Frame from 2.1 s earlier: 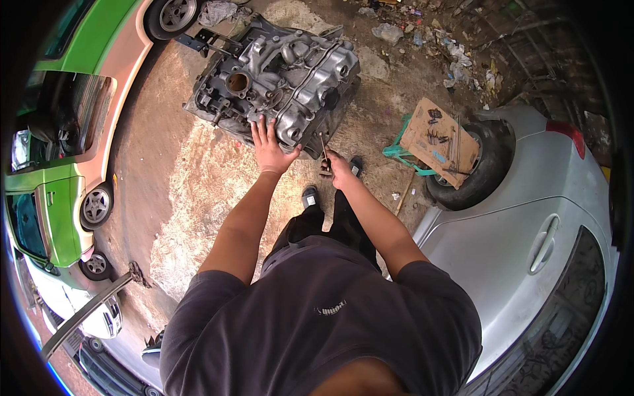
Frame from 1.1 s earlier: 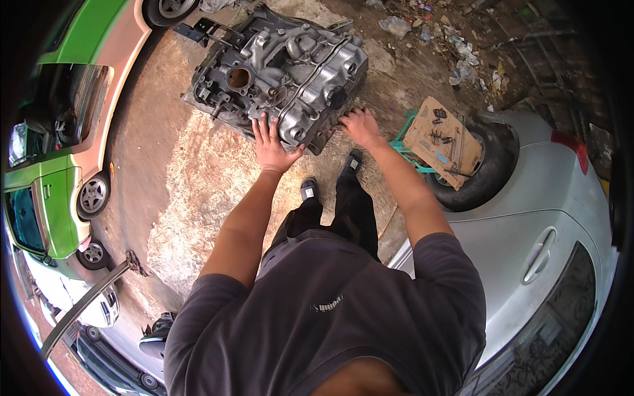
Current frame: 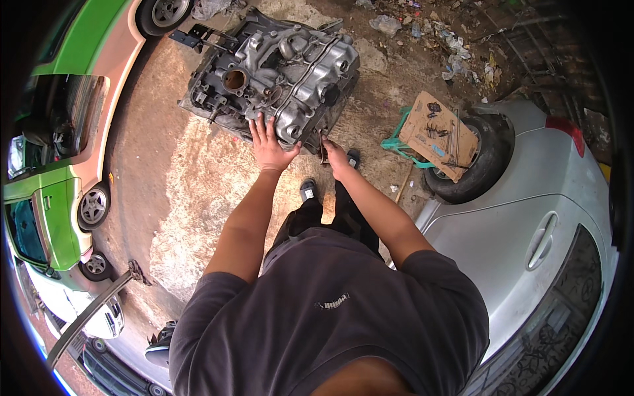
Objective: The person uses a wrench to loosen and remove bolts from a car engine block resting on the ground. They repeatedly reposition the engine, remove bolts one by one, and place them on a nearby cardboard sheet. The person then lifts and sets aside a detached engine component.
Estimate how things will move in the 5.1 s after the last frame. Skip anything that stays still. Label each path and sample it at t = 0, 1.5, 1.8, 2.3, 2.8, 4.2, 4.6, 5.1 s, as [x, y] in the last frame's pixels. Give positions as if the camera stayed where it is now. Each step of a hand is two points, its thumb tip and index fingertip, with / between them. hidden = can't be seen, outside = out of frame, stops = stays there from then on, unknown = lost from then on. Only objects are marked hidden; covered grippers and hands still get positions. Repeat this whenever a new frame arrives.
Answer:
metal wrench: [322, 147] [341, 135] [323, 145] [320, 142] [330, 125] [325, 136] [329, 127] [329, 132]
right hand: [323, 135]/[318, 145] [336, 135]/[338, 138] [322, 135]/[322, 148] [319, 133]/[316, 139] [329, 129]/[330, 120] [317, 135]/[318, 140] [325, 133]/[331, 122] [320, 133]/[322, 141]

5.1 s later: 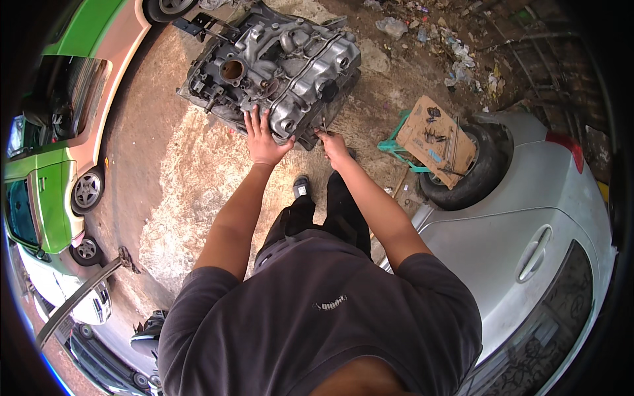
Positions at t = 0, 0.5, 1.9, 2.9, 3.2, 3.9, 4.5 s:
metal wrench: [325, 129] [322, 124] [327, 130] [323, 132] [311, 144] [327, 116] [323, 144]
left hand: [292, 136]/[267, 108] [293, 136]/[267, 107] [294, 149]/[255, 136] [272, 118]/[286, 127] [270, 117]/[289, 127] [272, 115]/[289, 137] [272, 114]/[289, 134]
right hand: [316, 129]/[318, 138] [314, 124]/[312, 128] [317, 132]/[324, 130] [316, 128]/[318, 140] [312, 130]/[308, 143] [329, 120]/[328, 115] [326, 138]/[323, 145]

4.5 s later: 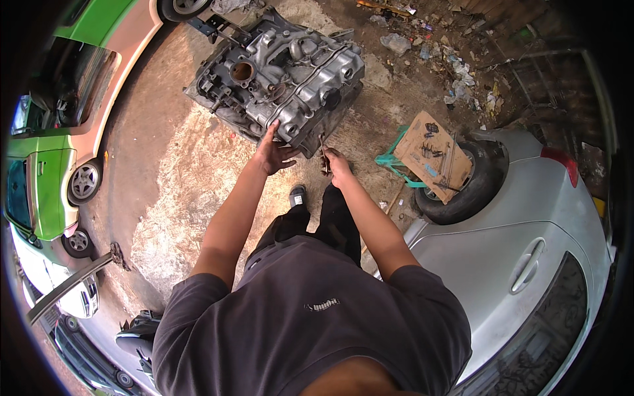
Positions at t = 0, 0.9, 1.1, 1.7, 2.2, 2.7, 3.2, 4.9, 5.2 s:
metal wrench: [323, 152] [320, 142] [329, 129] [336, 142] [314, 151] [317, 144] [326, 125] [332, 124] [344, 131]
right hand: [326, 146]/[322, 153] [314, 140]/[314, 146] [328, 133]/[330, 126] [330, 143]/[334, 145] [316, 145]/[313, 156] [313, 142]/[312, 147] [331, 130]/[332, 123] [334, 131]/[337, 121] [329, 132]/[334, 135]

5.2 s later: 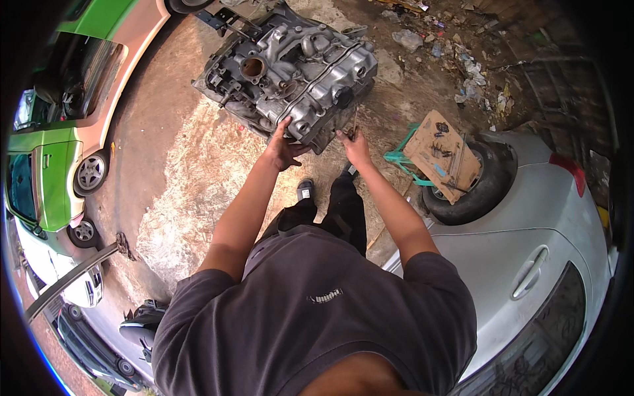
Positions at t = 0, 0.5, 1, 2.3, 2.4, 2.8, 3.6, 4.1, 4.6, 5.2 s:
metal wrench: [355, 129] [330, 134] [332, 132] [332, 127] [333, 126] [333, 141] [332, 136] [338, 129] [325, 148] [328, 142]
right hand: [340, 130]/[344, 132] [326, 129]/[323, 128] [329, 129]/[326, 137] [325, 126]/[324, 132] [326, 126]/[324, 132] [335, 141]/[329, 147] [326, 137]/[327, 138] [347, 132]/[348, 125] [327, 151]/[326, 155] [323, 142]/[322, 145]

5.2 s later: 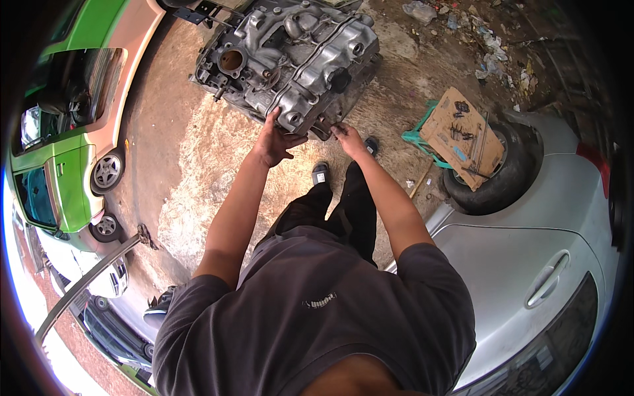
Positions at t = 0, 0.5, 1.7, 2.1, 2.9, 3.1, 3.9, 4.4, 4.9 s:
metal wrench: [335, 127] [340, 116] [325, 138] [341, 118] [340, 132] [330, 136] [339, 111] [335, 133] [324, 135]
right hand: [329, 127]/[328, 130] [349, 119]/[350, 112] [325, 139]/[322, 147] [338, 121]/[341, 118] [342, 134]/[342, 140] [333, 137]/[331, 143] [355, 110]/[350, 102] [340, 138]/[339, 145] [324, 134]/[320, 139]

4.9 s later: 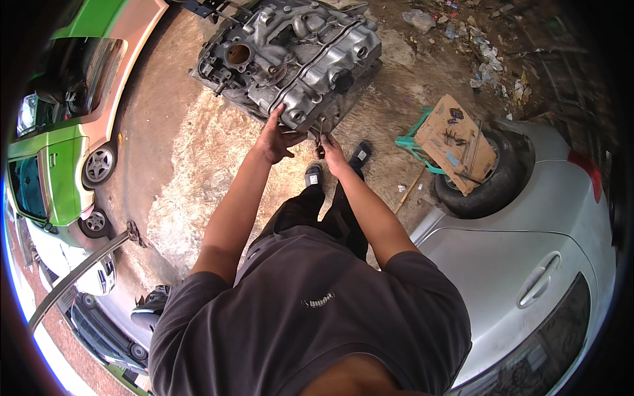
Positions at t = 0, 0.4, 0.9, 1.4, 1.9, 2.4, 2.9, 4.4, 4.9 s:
metal wrench: [321, 136] [341, 113] [337, 117] [335, 115] [339, 113] [342, 129] [331, 126] [334, 119] [347, 129]
right hand: [322, 135]/[317, 139] [359, 111]/[352, 103] [329, 120]/[327, 128] [328, 115]/[325, 116] [326, 114]/[327, 114] [343, 116]/[340, 123] [328, 116]/[324, 119] [327, 120]/[326, 124] [342, 131]/[343, 129]

